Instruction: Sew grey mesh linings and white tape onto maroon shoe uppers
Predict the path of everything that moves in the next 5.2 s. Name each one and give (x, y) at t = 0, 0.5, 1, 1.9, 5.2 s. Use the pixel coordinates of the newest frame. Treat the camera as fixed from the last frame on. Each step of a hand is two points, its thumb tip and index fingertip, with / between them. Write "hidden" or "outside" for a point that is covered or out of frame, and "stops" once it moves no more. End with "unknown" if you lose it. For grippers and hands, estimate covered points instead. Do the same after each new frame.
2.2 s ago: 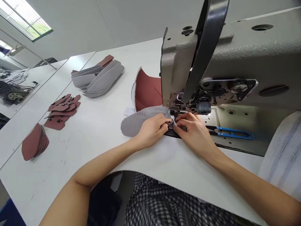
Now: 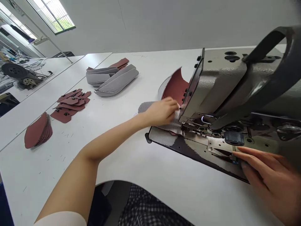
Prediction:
maroon shoe upper with grey mesh lining: (170, 100) (170, 100) (137, 127) (141, 125) hidden
blue thread snips: (238, 158) hidden hidden (178, 145) hidden
left hand: (172, 119)/(177, 122) (181, 107)/(187, 103) (143, 139)/(151, 139) (153, 132)/(168, 131) (82, 117)/(84, 111)

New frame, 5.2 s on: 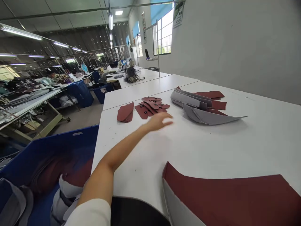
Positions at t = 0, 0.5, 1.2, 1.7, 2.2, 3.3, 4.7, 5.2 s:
small angular maroon and grey mesh piece: hidden (169, 108) outside outside outside outside outside outside
left hand: (170, 127)/(171, 122) (163, 107)/(168, 104) outside outside outside outside outside outside

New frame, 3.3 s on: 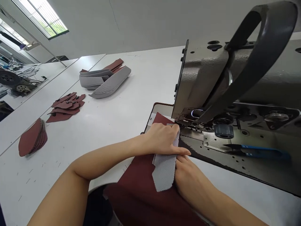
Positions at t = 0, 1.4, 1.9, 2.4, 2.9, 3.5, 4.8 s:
maroon shoe upper with grey mesh edge: (141, 185) (151, 167) (154, 161) (159, 149) (158, 145) (153, 125) (147, 117)
small angular maroon and grey mesh piece: (166, 162) (172, 128) (173, 128) (174, 126) (172, 111) (171, 103) (169, 96)
left hand: (184, 148)/(173, 135) (169, 135)/(173, 142) (169, 132)/(176, 135) (170, 129)/(170, 135) (172, 129)/(171, 134) (171, 127)/(170, 133) (179, 128)/(173, 129)
right hand: (176, 170)/(165, 173) (175, 191)/(159, 179) (185, 216)/(163, 178) (168, 181)/(152, 168) (165, 172)/(150, 161) (151, 162)/(144, 145) (130, 161)/(136, 142)

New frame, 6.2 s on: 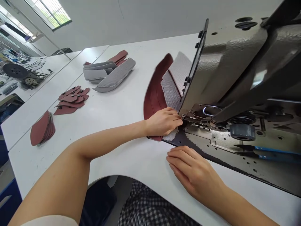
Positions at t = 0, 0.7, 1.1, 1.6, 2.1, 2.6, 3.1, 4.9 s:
maroon shoe upper with grey mesh edge: (156, 97) (155, 105) (161, 111) (132, 154) (133, 152) (131, 150) (132, 148) (141, 131)
small angular maroon and grey mesh piece: (171, 93) (166, 100) (167, 100) (147, 118) (151, 120) (145, 121) (147, 119) hidden
rounded grey mesh piece with maroon back: hidden hidden hidden (41, 128) (41, 128) (41, 128) (41, 128) (31, 130)
left hand: (177, 124)/(179, 125) (177, 126)/(181, 126) (154, 111)/(158, 106) (147, 148)/(153, 138) (147, 155)/(156, 135) (143, 148)/(151, 128) (145, 147)/(150, 137) (41, 123)/(37, 121)
right hand: (174, 165)/(166, 162) (174, 165)/(166, 162) (176, 166)/(167, 159) (185, 173)/(159, 164) (164, 169)/(152, 153) (170, 169)/(148, 151) (170, 167)/(148, 147) unknown

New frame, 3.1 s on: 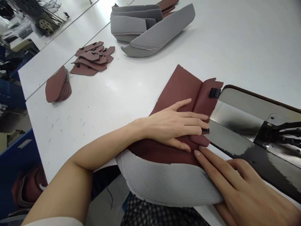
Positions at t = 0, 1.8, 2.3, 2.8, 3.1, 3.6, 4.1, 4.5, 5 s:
maroon shoe upper with grey mesh edge: (172, 144) (196, 128) (196, 128) (222, 115) (228, 115) (232, 117) (224, 117) stops
rounded grey mesh piece with maroon back: (56, 84) (42, 82) (25, 23) (229, 194) (224, 202) (245, 216) (238, 209) (233, 209) (229, 205)
left hand: (195, 150)/(198, 137) (53, 77)/(48, 73) outside (225, 163)/(212, 157) (242, 157)/(245, 153) (252, 172)/(244, 154) (243, 163)/(249, 153) (254, 169)/(243, 153) (235, 156)/(251, 147)

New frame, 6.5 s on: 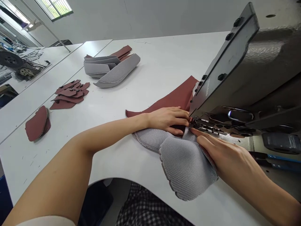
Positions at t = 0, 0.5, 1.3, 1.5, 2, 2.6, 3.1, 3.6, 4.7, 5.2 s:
maroon shoe upper with grey mesh edge: (164, 112) (164, 111) (164, 111) (167, 106) (165, 115) (166, 115) (163, 113) (167, 105) (174, 94) (176, 90)
rounded grey mesh piece with maroon back: (187, 164) (187, 163) (188, 162) (189, 166) (184, 141) (192, 139) (183, 137) (177, 133) (171, 123) (168, 120)
left hand: (183, 135)/(188, 128) (183, 134)/(187, 127) (183, 131)/(188, 125) (198, 135)/(183, 136) (164, 142)/(182, 146) (189, 147)/(191, 143) (185, 147)/(191, 144) (174, 139)/(188, 140) (174, 131)/(181, 141) (185, 142)/(189, 143)
right hand: (208, 144)/(201, 150) (208, 144)/(201, 151) (206, 142)/(199, 146) (206, 142)/(194, 140) (208, 156)/(199, 144) (209, 176)/(189, 176) (205, 176)/(184, 177) (181, 182)/(171, 160) (155, 169)/(161, 141) (154, 162)/(161, 140)

